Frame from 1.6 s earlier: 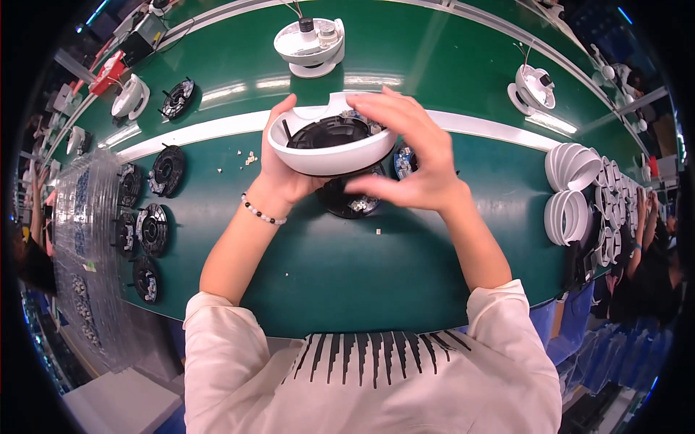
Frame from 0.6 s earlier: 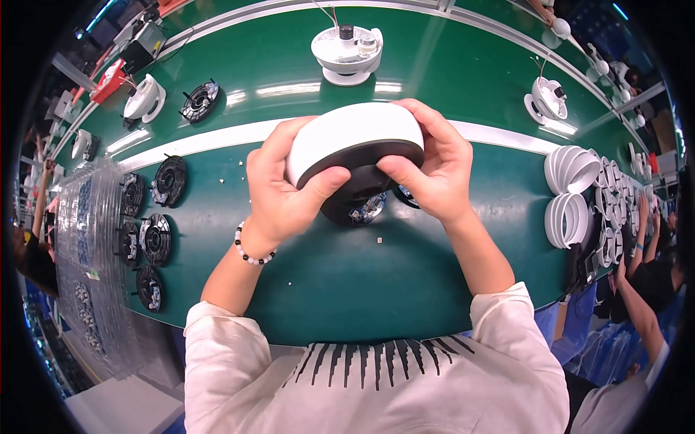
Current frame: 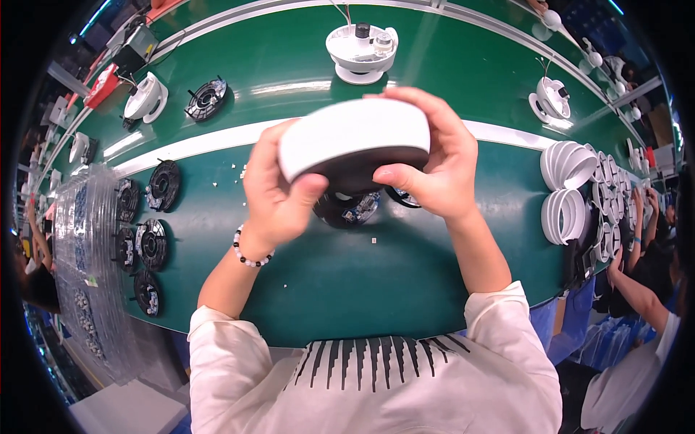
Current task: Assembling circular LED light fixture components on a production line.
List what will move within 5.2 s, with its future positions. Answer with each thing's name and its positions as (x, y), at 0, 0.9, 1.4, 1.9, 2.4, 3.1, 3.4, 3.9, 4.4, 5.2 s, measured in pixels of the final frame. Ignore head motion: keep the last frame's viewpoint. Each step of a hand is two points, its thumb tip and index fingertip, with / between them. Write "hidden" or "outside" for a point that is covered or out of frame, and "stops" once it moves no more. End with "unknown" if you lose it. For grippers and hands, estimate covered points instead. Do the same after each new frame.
white housing with black disc and circuit board: (354, 146) (369, 140) (343, 162) (321, 179) (318, 193) (298, 184) (294, 205) (288, 205) (299, 193) (276, 170)
left hand: (330, 181)/(310, 121) (332, 179)/(315, 117) (302, 215)/(289, 135) (294, 232)/(279, 138) (303, 239)/(282, 163) (301, 222)/(249, 115) (309, 232)/(264, 163) (309, 231)/(268, 167) (317, 223)/(287, 180) (213, 123)/(294, 108)
right hand: (368, 172)/(383, 102) (390, 177)/(405, 102) (365, 199)/(381, 113) (333, 219)/(357, 143) (320, 223)/(347, 145) (317, 216)/(325, 139) (304, 235)/(308, 166) (314, 228)/(312, 161) (333, 194)/(335, 140) (311, 271)/(305, 200)

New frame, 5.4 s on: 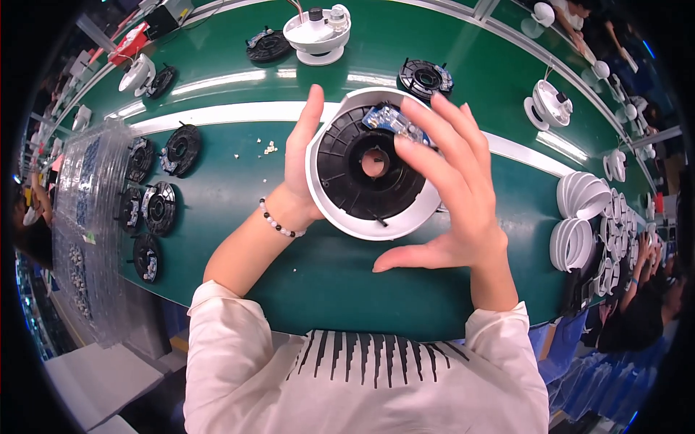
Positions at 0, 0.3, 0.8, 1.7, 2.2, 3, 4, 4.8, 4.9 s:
white housing with black disc and circuit board: (375, 163) (426, 189) (401, 140) (386, 85) stops
black disc with blue circuit board: (426, 78) (426, 78) (426, 78) (490, 82) (297, 274) (281, 250) stops
black disc with blue circuit board: (268, 46) (268, 46) (268, 46) (327, 42) (256, 114) (228, 207) stops
black disc with blue circuit board: (162, 81) (162, 81) (162, 81) (162, 81) (162, 81) (162, 81) (461, 289) (451, 282) (436, 246)
white notched plastic ring: hidden hidden hidden hidden hidden (573, 247) (577, 246) (491, 287) (491, 284)
left hand: (310, 88)/(395, 105) (361, 103)/(428, 137) (345, 105)/(361, 103) (318, 56)/(323, 39) (241, 139)/(245, 124) (186, 87)/(186, 72) (379, 312)/(388, 290) (393, 243)/(393, 230) (377, 213)/(377, 198)
right hand: (380, 253)/(404, 142) (421, 149)/(423, 129) (436, 120)/(438, 111) (486, 102)/(492, 89) (343, 300)/(317, 286) (409, 297)/(412, 279) (564, 234)/(570, 238) (491, 295)/(504, 294) (497, 283)/(511, 282)

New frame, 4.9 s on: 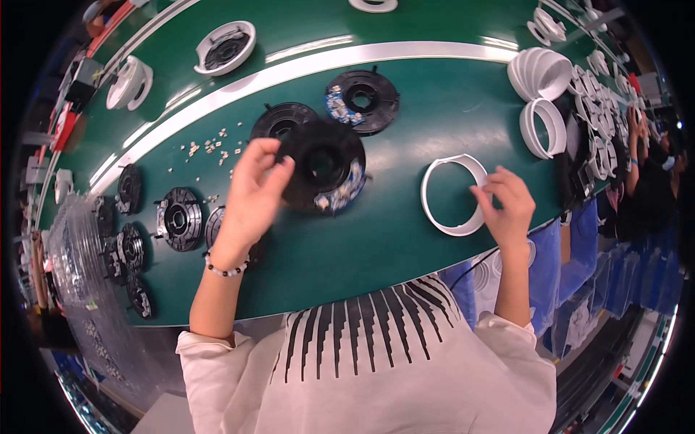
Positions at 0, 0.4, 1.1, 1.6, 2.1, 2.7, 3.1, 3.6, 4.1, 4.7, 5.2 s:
black disc with blue circuit board: (321, 166) (243, 126) (240, 122) (277, 129) (206, 162) (224, 172) (211, 154) (176, 87) (153, 74) stops
white notched plastic ring: (456, 195) (448, 195) (459, 193) (327, 124) (234, 154) (214, 177) (209, 157) (176, 88) (153, 74) stops
black disc with blue circuit board: (285, 130) (285, 130) (285, 130) (285, 130) (285, 130) (285, 130) (285, 130) (285, 130) (285, 130) (297, 147) (278, 142)
white notched plastic ring: (543, 128) (543, 128) (543, 128) (543, 128) (543, 128) (543, 128) (543, 128) (543, 128) (541, 133) (409, 189) (396, 189)
left hand: (293, 165)/(290, 150) (259, 157)/(243, 118) (266, 153)/(249, 113) (303, 171)/(276, 112) (204, 128)/(256, 107) (173, 138)/(262, 105) (188, 166)/(235, 108) (140, 115)/(155, 103) (150, 72)/(138, 77) (279, 133)/(276, 111) (262, 119)/(261, 112)
right hand: (474, 195)/(489, 188) (419, 218)/(463, 149) (444, 227)/(484, 156) (336, 184)/(386, 75) (278, 234)/(294, 76) (281, 239)/(246, 93) (242, 220)/(285, 79) (502, 119)/(518, 106) (545, 142)/(551, 141) (427, 218)/(449, 203) (384, 240)/(422, 156)

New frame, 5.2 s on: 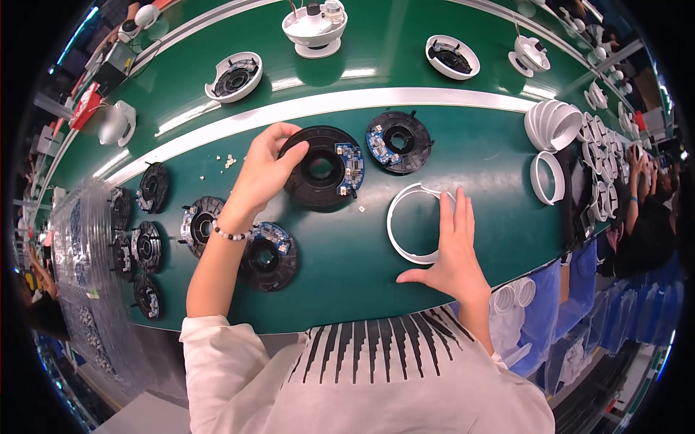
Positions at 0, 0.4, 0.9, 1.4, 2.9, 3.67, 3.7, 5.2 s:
black disc with blue circuit board: (320, 168) (310, 154) (293, 176) (303, 190) (275, 166) (319, 144) (328, 150) (385, 25)
white notched plastic ring: (421, 224) (405, 228) (302, 163) (305, 148) (279, 168) (317, 146) (324, 150) (385, 25)
black disc with blue circuit board: (399, 142) (399, 142) (399, 142) (399, 142) (399, 142) (399, 142) (399, 142) (416, 139)
white notched plastic ring: (547, 178) (547, 178) (547, 178) (547, 178) (547, 178) (547, 178) (547, 178) (527, 184)
left hand: (308, 144)/(306, 136) (292, 143)/(289, 127) (239, 147)/(312, 114) (259, 135)/(337, 130) (240, 128)/(309, 115) (235, 161)/(274, 121) (237, 153)/(277, 118) (403, 136)/(410, 103)
right hand: (405, 269)/(448, 196) (400, 264)/(431, 187) (313, 233)/(381, 87) (316, 209)/(387, 80) (305, 229)/(325, 96) (269, 217)/(314, 119) (280, 215)/(309, 132) (517, 220)/(524, 215)

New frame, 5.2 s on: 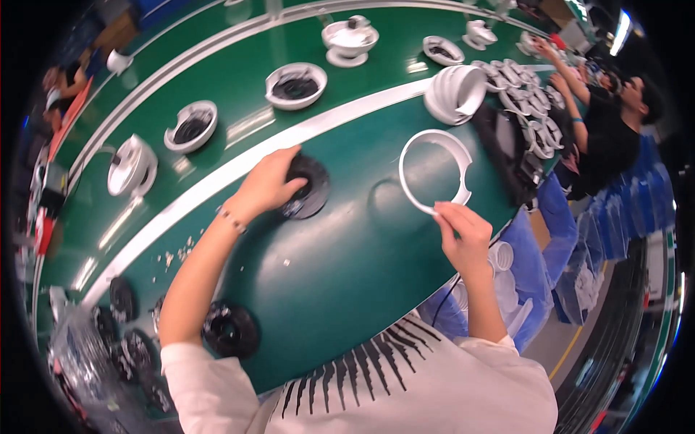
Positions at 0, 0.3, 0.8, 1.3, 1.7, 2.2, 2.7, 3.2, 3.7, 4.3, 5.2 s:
black disc with blue circuit board: (301, 187) (297, 198) (213, 226) (207, 218) (226, 258) (193, 271) (186, 279) (183, 271) (187, 275) (190, 275) (171, 272)
white notched plastic ring: (435, 173) (382, 234) (368, 230) (361, 222) (256, 240) (229, 253) (227, 258) (232, 245) (230, 244) (229, 247) (209, 239)
left hand: (297, 183)/(292, 149) (290, 184)/(286, 168) (208, 231)/(200, 198) (208, 243)/(191, 210) (195, 291)/(229, 214) (177, 227)/(220, 203) (175, 236)/(209, 207) (165, 227)/(215, 193) (188, 219)/(222, 194) (199, 238)/(226, 210) (163, 225)/(198, 202)
right hand: (437, 215)/(441, 208) (398, 272)/(410, 250) (362, 268)/(375, 199) (344, 262)/(382, 187) (257, 305)/(283, 171) (256, 315)/(231, 170) (252, 314)/(217, 193) (254, 305)/(215, 172) (244, 299)/(201, 193) (247, 296)/(209, 196) (246, 263)/(230, 269)

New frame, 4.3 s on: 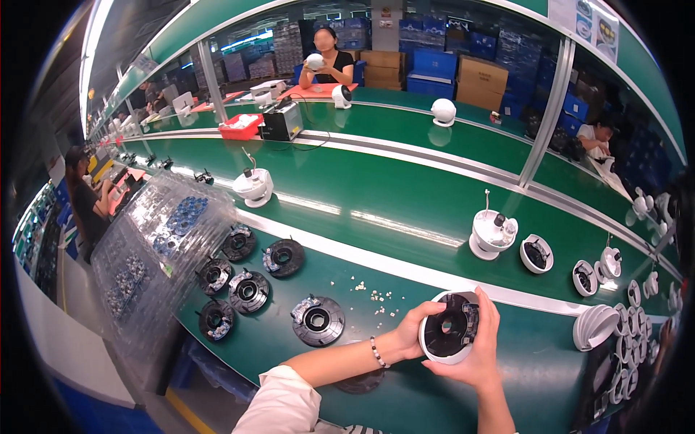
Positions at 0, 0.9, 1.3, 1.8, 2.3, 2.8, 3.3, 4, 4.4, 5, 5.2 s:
black disc with blue circuit board: (450, 324) (449, 315) (451, 314) (456, 311) (448, 314) (469, 330) (453, 312) (457, 315) (473, 329) (471, 341) (489, 309)
white notched plastic ring: (452, 327) (452, 313) (454, 312) (457, 315) (447, 319) (467, 334) (451, 313) (459, 312) (477, 319) (474, 334) (492, 302)
left hand: (444, 306)/(466, 306) (429, 277)/(458, 287) (432, 274)/(447, 285) (436, 277)/(446, 273) (436, 282)/(441, 280) (457, 355)/(459, 311) (432, 272)/(445, 282) (437, 296)/(457, 308) (450, 296)/(455, 282) (468, 352)/(465, 309) (485, 314)/(487, 286)
right hand: (428, 359)/(481, 295) (459, 343)/(462, 340) (458, 342)/(461, 336) (474, 322)/(496, 289) (483, 303)/(466, 301) (477, 343)/(486, 318) (488, 307)/(490, 283) (465, 336)/(484, 305) (476, 335)/(495, 307) (471, 346)/(497, 320) (491, 334)/(526, 300)

